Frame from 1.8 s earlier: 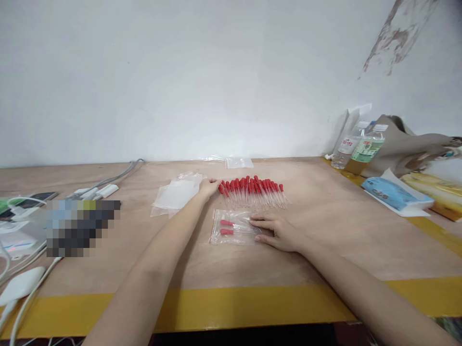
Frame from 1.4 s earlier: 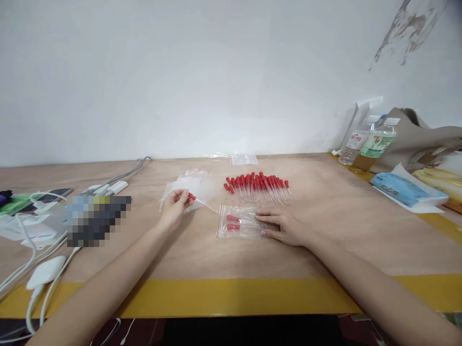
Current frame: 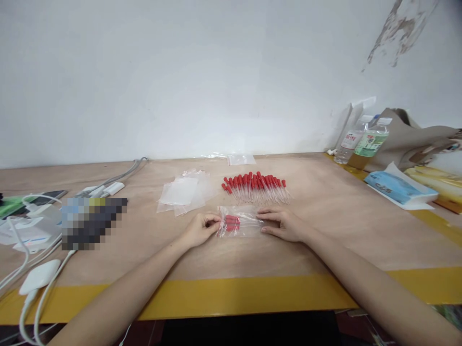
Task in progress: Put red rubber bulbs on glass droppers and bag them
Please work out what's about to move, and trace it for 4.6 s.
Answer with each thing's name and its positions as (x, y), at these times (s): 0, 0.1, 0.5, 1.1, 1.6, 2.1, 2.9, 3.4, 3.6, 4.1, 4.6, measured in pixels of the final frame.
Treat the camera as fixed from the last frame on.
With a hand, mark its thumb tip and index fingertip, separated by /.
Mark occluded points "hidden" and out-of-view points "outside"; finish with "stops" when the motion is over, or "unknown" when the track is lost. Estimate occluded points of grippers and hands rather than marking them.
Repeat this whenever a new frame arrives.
glass dropper with red bulb: hidden hidden (228, 190) (204, 195) (211, 208) (231, 215) (240, 213) (241, 214) (241, 214) hidden hidden
glass dropper with red bulb: hidden hidden hidden hidden hidden hidden hidden hidden hidden (229, 192) (202, 210)
left hand: (223, 225)/(224, 224) (219, 217)/(221, 213) (226, 174)/(226, 173) (197, 181)/(195, 182) (199, 201)/(193, 203) (224, 215)/(217, 210) (227, 221)/(230, 211) (224, 222)/(231, 211) (221, 213)/(222, 206) (229, 181)/(225, 184) (192, 195)/(187, 194)

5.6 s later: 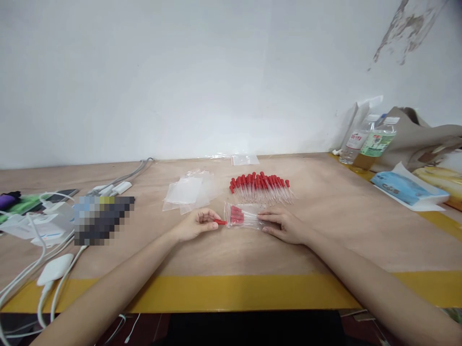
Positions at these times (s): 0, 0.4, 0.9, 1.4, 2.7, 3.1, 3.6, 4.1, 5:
clear zip bag: (247, 216) (247, 217) (243, 219) (241, 222) (234, 223) (232, 225) (222, 221) (204, 190) (210, 190)
left hand: (220, 226)/(221, 220) (224, 220)/(224, 220) (216, 229)/(223, 224) (220, 232)/(225, 226) (218, 219)/(209, 220) (214, 220)/(210, 210) (216, 212)/(210, 211) (207, 188)/(203, 186) (177, 193)/(180, 192)
right hand: (266, 229)/(256, 218) (266, 229)/(257, 218) (265, 235)/(255, 221) (265, 236)/(255, 222) (261, 241)/(251, 228) (236, 226)/(231, 219) (245, 228)/(238, 222) (262, 220)/(256, 213) (263, 224)/(256, 219)

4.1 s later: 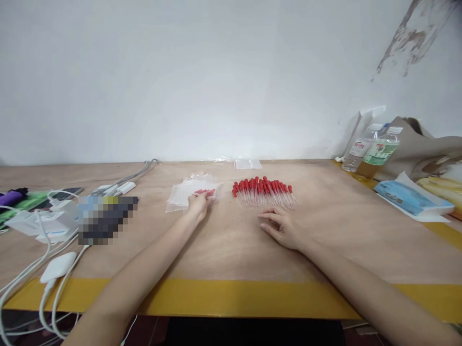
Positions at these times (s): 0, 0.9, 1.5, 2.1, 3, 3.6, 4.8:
clear zip bag: (208, 193) (218, 192) stops
clear zip bag: (184, 194) (190, 195) (261, 240) (258, 234) (258, 230) (257, 229) (254, 227)
glass dropper with red bulb: hidden hidden hidden (239, 198) (239, 198) (225, 214) (241, 222)
left hand: (210, 191)/(207, 189) (181, 194)/(183, 194) (245, 234)/(250, 238) (245, 242)/(257, 224) (237, 194)/(233, 188) (225, 212)/(216, 203) (231, 225)/(238, 221)
right hand: (265, 225)/(258, 218) (265, 229)/(258, 224) (265, 238)/(257, 223) (264, 243)/(255, 218) (264, 238)/(256, 216) (261, 237)/(255, 218) (269, 235)/(261, 214)

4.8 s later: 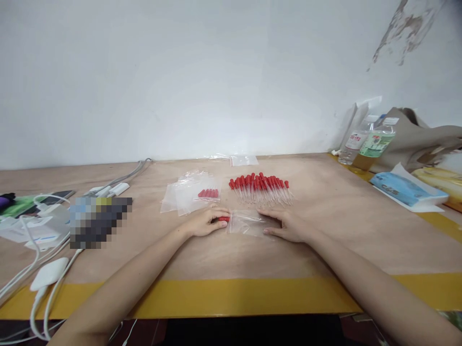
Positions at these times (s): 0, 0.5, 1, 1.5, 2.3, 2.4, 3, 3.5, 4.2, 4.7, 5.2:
glass dropper with red bulb: (236, 220) (244, 223) (248, 220) stops
glass dropper with red bulb: hidden hidden hidden hidden (223, 183) (219, 185) (219, 212) (240, 222) (247, 223) stops
left hand: (227, 224)/(234, 219) (238, 225)/(240, 218) (232, 225)/(228, 209) (224, 193)/(223, 196) (226, 174)/(221, 174) (218, 176)/(212, 175) (219, 209)/(210, 208) (225, 222)/(225, 220) (230, 226)/(232, 225) (223, 189)/(222, 189) (221, 179)/(219, 178)

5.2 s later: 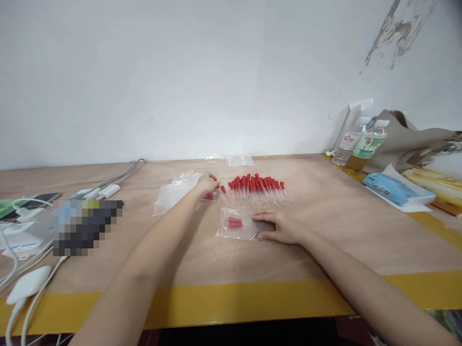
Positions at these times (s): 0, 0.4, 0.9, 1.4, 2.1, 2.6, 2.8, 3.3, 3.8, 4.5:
glass dropper with red bulb: (219, 186) (200, 209) (212, 219) (217, 217) (234, 224) (240, 226) (242, 227) hidden hidden hidden
glass dropper with red bulb: (227, 197) (227, 197) (227, 197) (227, 197) (227, 197) (227, 197) (227, 197) (225, 197) (205, 194) (221, 227)
left hand: (217, 180)/(215, 179) (195, 200)/(189, 197) (210, 215)/(202, 212) (210, 220)/(204, 215) (225, 225)/(227, 221) (230, 224)/(224, 229) (230, 226)/(223, 230) (222, 192)/(218, 191) (203, 186)/(201, 181) (214, 228)/(208, 223)

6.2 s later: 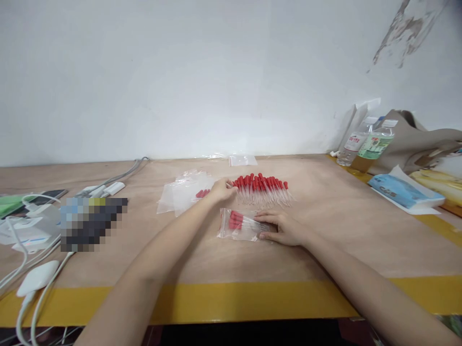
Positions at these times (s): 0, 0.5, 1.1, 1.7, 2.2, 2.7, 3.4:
glass dropper with red bulb: (238, 190) (236, 188) (219, 191) (215, 221) (228, 230) (241, 233) (246, 235)
left hand: (237, 191)/(233, 188) (238, 187)/(233, 186) (217, 185)/(211, 178) (214, 219)/(207, 212) (220, 233)/(221, 225) (227, 234)/(224, 234) (228, 240)/(230, 239)

